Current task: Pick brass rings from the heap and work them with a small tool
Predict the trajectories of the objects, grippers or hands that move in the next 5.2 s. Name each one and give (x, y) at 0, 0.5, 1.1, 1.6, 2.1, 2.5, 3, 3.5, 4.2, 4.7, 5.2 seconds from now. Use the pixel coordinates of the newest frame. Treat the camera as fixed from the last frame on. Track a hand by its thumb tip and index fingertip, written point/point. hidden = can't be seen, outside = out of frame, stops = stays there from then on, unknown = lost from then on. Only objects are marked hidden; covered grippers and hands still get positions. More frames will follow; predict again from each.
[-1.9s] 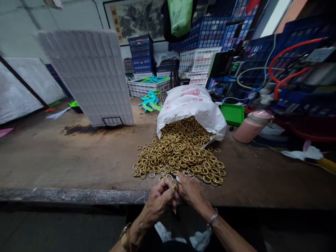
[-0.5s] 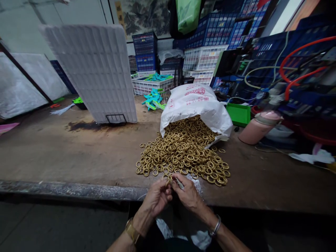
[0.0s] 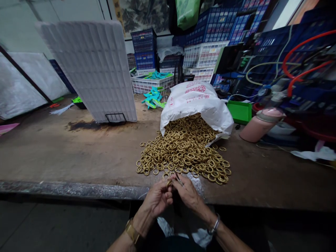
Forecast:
small knife with white-wrapped handle: (179, 181) (178, 183) (173, 186) (177, 176) (172, 176) (176, 178) (180, 182) (183, 177) (186, 185) (175, 188) (165, 175)
brass ring: (170, 183) (167, 182) (165, 184) (162, 194) (164, 200) hidden hidden hidden hidden hidden hidden
brass ring: hidden hidden hidden hidden hidden hidden hidden (174, 184) (175, 186) (168, 186) (158, 203)
left hand: (171, 181)/(173, 177) (169, 185)/(170, 184) (167, 184)/(165, 186) (163, 191)/(162, 194) (163, 193)/(167, 190) (162, 185)/(164, 192) (169, 183)/(168, 182) (174, 185)/(177, 190) (173, 184)/(175, 194) (171, 186)/(170, 192) (161, 187)/(162, 193)
right hand: (173, 178)/(171, 184) (179, 185)/(173, 183) (182, 190)/(173, 182) (184, 181)/(177, 178) (177, 178)/(174, 175) (178, 180)/(176, 176) (180, 183)/(178, 182) (176, 178)/(178, 191) (180, 182)/(180, 188) (183, 193)/(175, 189) (168, 177)/(167, 175)

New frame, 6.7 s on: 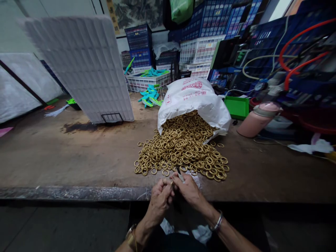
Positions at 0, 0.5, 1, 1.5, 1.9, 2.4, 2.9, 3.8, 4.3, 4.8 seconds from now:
small knife with white-wrapped handle: (181, 176) (173, 185) (174, 176) (165, 173) (176, 177) (174, 177) (177, 179) (171, 184) (170, 172) (165, 169)
brass ring: (171, 181) (166, 184) (168, 187) (156, 200) hidden hidden hidden hidden hidden hidden
brass ring: (166, 172) (166, 172) (166, 172) (168, 176) (169, 180) (165, 184) (169, 183) (164, 183) (154, 195) hidden
left hand: (172, 184)/(171, 188) (170, 182)/(168, 185) (167, 188)/(169, 194) (159, 187)/(160, 185) (161, 181)/(160, 185) (168, 185)/(168, 191) (165, 183)/(166, 191) (166, 182)/(165, 190) (156, 181)/(159, 188) (154, 182)/(155, 185)
right hand: (173, 176)/(174, 181) (181, 191)/(173, 188) (178, 179)/(174, 178) (170, 176)/(168, 171) (172, 177)/(169, 178) (168, 178)/(170, 185) (172, 178)/(172, 185) (177, 191)/(170, 188) (173, 175)/(168, 172) (168, 171)/(167, 168)

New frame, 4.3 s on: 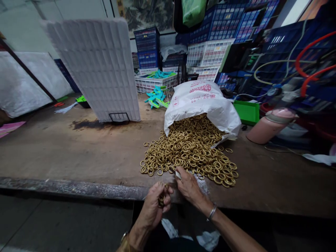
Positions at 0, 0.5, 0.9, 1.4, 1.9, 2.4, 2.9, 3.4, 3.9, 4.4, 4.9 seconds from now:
small knife with white-wrapped handle: (177, 174) (171, 170) (186, 173) (189, 173) (187, 175) (179, 184) (172, 170) (165, 166) (177, 176) (177, 179) (179, 175)
brass ring: hidden hidden (178, 177) (178, 181) (178, 181) (173, 182) (164, 194) hidden hidden hidden hidden
left hand: (165, 182)/(167, 189) (161, 183)/(162, 186) (170, 179)/(170, 180) (180, 183)/(181, 187) (177, 182)/(176, 187) (175, 179)/(173, 184) (166, 183)/(170, 191) (158, 179)/(161, 183) (169, 174)/(170, 174) (172, 177)/(171, 184) (172, 180)/(174, 188)
right hand: (179, 178)/(174, 173) (174, 172)/(173, 169) (180, 175)/(181, 176) (179, 175)/(181, 180) (180, 177)/(181, 182) (187, 192)/(178, 188) (177, 175)/(172, 171) (170, 169)/(167, 168) (178, 177)/(172, 175) (176, 179)/(170, 178) (173, 176)/(175, 184)

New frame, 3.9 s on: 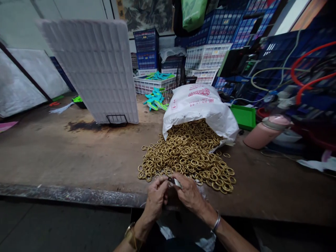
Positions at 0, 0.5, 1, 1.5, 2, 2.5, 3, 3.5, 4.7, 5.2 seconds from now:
small knife with white-wrapped handle: (175, 182) (175, 186) (178, 181) (179, 181) (175, 189) (175, 182) (168, 176) (167, 174) (188, 189) (188, 189)
brass ring: (169, 180) (168, 184) (169, 186) (170, 187) (169, 187) (181, 204) hidden hidden hidden hidden
left hand: (168, 181)/(168, 181) (171, 184)/(169, 191) (171, 188)/(172, 195) (169, 187)/(170, 195) (169, 185)/(168, 192) (180, 205)/(178, 212) (185, 214)/(187, 221) (190, 225)/(190, 227) (181, 194)/(182, 198) (177, 191)/(177, 197)
right hand: (177, 183)/(170, 181) (174, 186)/(168, 185) (172, 182)/(173, 191) (173, 182)/(172, 190) (178, 195)/(173, 195) (180, 187)/(175, 184) (173, 179)/(171, 174) (174, 177)/(171, 171) (181, 189)/(182, 194) (184, 188)/(183, 194)

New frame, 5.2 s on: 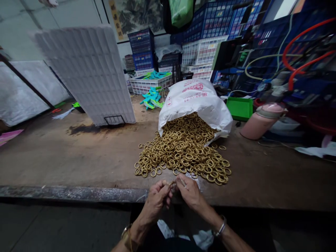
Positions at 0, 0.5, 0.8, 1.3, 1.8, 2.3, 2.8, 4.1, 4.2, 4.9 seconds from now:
small knife with white-wrapped handle: (182, 181) (174, 188) (171, 178) (157, 172) (174, 175) (174, 182) (174, 180) (163, 171) (164, 170) (171, 171)
brass ring: (172, 184) (167, 186) (167, 194) (150, 193) hidden hidden hidden hidden hidden hidden
brass ring: hidden hidden hidden hidden (163, 180) (166, 184) (166, 186) (155, 191) (154, 192) hidden
left hand: (169, 183)/(170, 189) (170, 184)/(169, 190) (165, 193)/(167, 198) (150, 189)/(153, 190) (161, 182)/(162, 182) (167, 187)/(168, 193) (164, 186)/(166, 192) (153, 186)/(156, 189) (153, 186)/(155, 186) (152, 180)/(153, 188)
right hand: (177, 181)/(177, 187) (181, 195)/(173, 191) (177, 184)/(172, 181) (160, 175)/(159, 167) (166, 177)/(167, 179) (168, 181)/(169, 187) (168, 181)/(168, 186) (168, 175)/(165, 168) (169, 174)/(166, 168) (172, 172)/(171, 169)

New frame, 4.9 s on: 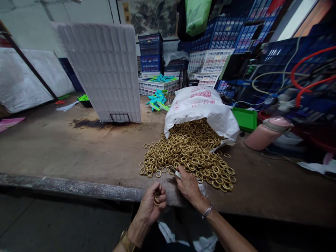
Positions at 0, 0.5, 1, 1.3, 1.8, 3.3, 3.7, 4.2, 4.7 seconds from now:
small knife with white-wrapped handle: (177, 174) (180, 170) (191, 169) (190, 171) (187, 174) (177, 181) (177, 181) (181, 176) (172, 173)
brass ring: hidden hidden (182, 175) (181, 178) (178, 176) (172, 178) (171, 179) (170, 180) (158, 184)
left hand: (160, 181)/(160, 189) (163, 182)/(164, 190) (174, 176)/(174, 173) (183, 177)/(187, 175) (178, 179)/(182, 182) (175, 176)/(173, 181) (174, 176)/(173, 181) (168, 178)/(167, 184) (159, 174)/(161, 177)
right hand: (178, 175)/(176, 171) (178, 171)/(178, 174) (183, 171)/(182, 174) (182, 178)/(183, 176) (180, 173)/(182, 179) (185, 187)/(177, 184) (184, 187)/(176, 183) (184, 181)/(180, 180) (176, 176)/(174, 173)

